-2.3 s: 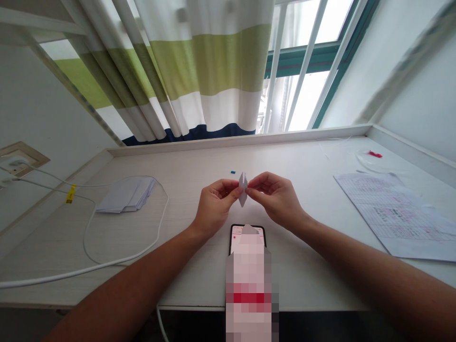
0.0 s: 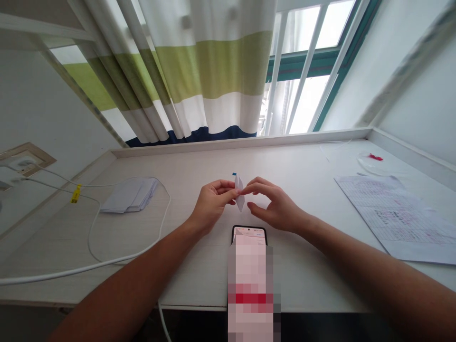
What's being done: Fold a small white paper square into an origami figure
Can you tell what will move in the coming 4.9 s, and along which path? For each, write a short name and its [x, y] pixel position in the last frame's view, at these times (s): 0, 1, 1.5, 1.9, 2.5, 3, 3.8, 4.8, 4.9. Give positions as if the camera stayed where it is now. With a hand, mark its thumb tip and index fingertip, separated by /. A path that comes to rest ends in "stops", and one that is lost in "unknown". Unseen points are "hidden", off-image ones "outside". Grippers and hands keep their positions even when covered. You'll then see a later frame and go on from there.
small white folded origami paper: [240, 194] [241, 195] [250, 196] [245, 193] [245, 192] [243, 192] [245, 193] [248, 195] [245, 193]
left hand: [243, 188]/[238, 186] [244, 192]/[243, 189] [251, 196]/[253, 191] [246, 188]/[247, 190] [248, 190]/[247, 190] [246, 188]/[243, 190] [246, 188]/[236, 184] [251, 192]/[244, 189] [247, 189]/[236, 187]
right hand: [247, 204]/[239, 198] [242, 203]/[241, 201] [248, 188]/[254, 195] [245, 195]/[248, 197] [244, 191]/[248, 195] [243, 189]/[245, 193] [243, 190]/[246, 190] [247, 188]/[251, 183] [248, 185]/[248, 184]

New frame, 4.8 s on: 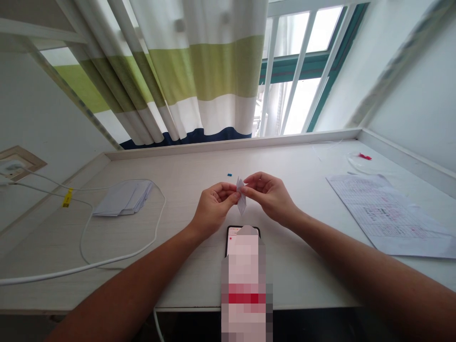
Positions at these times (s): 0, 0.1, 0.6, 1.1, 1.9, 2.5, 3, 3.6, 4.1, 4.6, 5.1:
small white folded origami paper: [242, 196] [238, 193] [238, 192] [235, 189] [236, 191] [240, 190] [238, 185] stops
left hand: [244, 192]/[238, 190] [241, 189]/[230, 188] [240, 191]/[236, 192] [236, 185]/[233, 182] [235, 187]/[232, 188] [241, 198]/[238, 191] [241, 189]/[237, 190] stops
right hand: [240, 189]/[244, 184] [241, 186]/[241, 185] [238, 191]/[240, 195] [241, 192]/[233, 191] [240, 193]/[232, 192] [243, 193]/[237, 192] [239, 192]/[238, 192] [236, 193]/[241, 191] [240, 191]/[241, 189] [242, 190]/[240, 189] [240, 189]/[241, 183]

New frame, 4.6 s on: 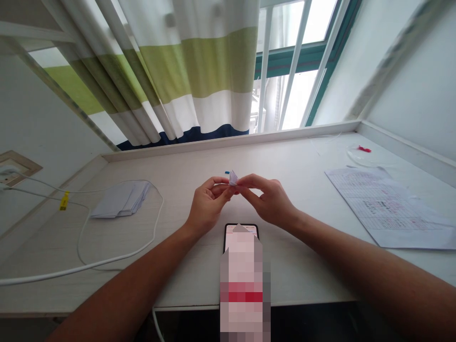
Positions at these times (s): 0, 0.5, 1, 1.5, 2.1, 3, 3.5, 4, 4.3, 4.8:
left hand: [237, 186]/[230, 183] [237, 185]/[233, 182] [238, 186]/[231, 186] [232, 182]/[230, 186] [239, 189]/[238, 182] [239, 188]/[234, 180] [239, 188]/[238, 193] [240, 186]/[238, 192] stops
right hand: [238, 187]/[236, 187] [236, 186]/[237, 180] [234, 186]/[231, 186] [231, 188]/[229, 187] [235, 185]/[238, 185] [234, 187]/[235, 183] [234, 189]/[236, 185] [237, 185]/[235, 175] [238, 184]/[232, 173] [236, 187]/[230, 181]

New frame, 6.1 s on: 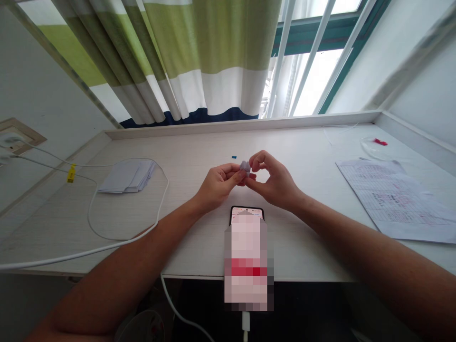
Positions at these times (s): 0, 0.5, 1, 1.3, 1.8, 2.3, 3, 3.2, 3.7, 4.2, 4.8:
left hand: [249, 170]/[252, 171] [246, 166]/[244, 169] [248, 169]/[246, 171] [249, 170]/[247, 172] [248, 170]/[245, 174] [243, 166]/[242, 165] [251, 172]/[247, 168] [249, 171]/[246, 168] [248, 170]/[243, 164] [241, 163]/[239, 162] [247, 166]/[237, 164]
right hand: [243, 177]/[255, 172] [243, 169]/[240, 169] [243, 167]/[242, 171] [243, 170]/[243, 168] [241, 171]/[240, 168] [241, 169]/[243, 167] [247, 167]/[243, 157] [248, 166]/[245, 159] [247, 169]/[246, 172] [246, 170]/[245, 164] [243, 172]/[244, 171]

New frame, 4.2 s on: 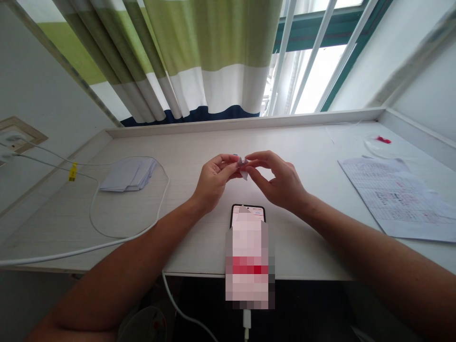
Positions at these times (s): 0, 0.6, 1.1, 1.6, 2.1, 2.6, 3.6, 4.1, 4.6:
small white folded origami paper: [243, 168] [246, 166] [248, 167] [245, 169] [243, 170] [244, 173] stops
left hand: [243, 162]/[241, 160] [248, 165]/[238, 162] [250, 168]/[246, 163] [249, 167]/[246, 168] [250, 169]/[250, 166] [247, 168]/[250, 168] [253, 176]/[249, 164] [255, 179]/[252, 165] [256, 179]/[250, 170]
right hand: [248, 168]/[246, 162] [245, 170]/[245, 169] [244, 169]/[246, 169] [254, 163]/[249, 158] [249, 171]/[249, 168] [250, 171]/[250, 173] [251, 174]/[253, 176] [254, 175]/[255, 179] [249, 177]/[250, 180]

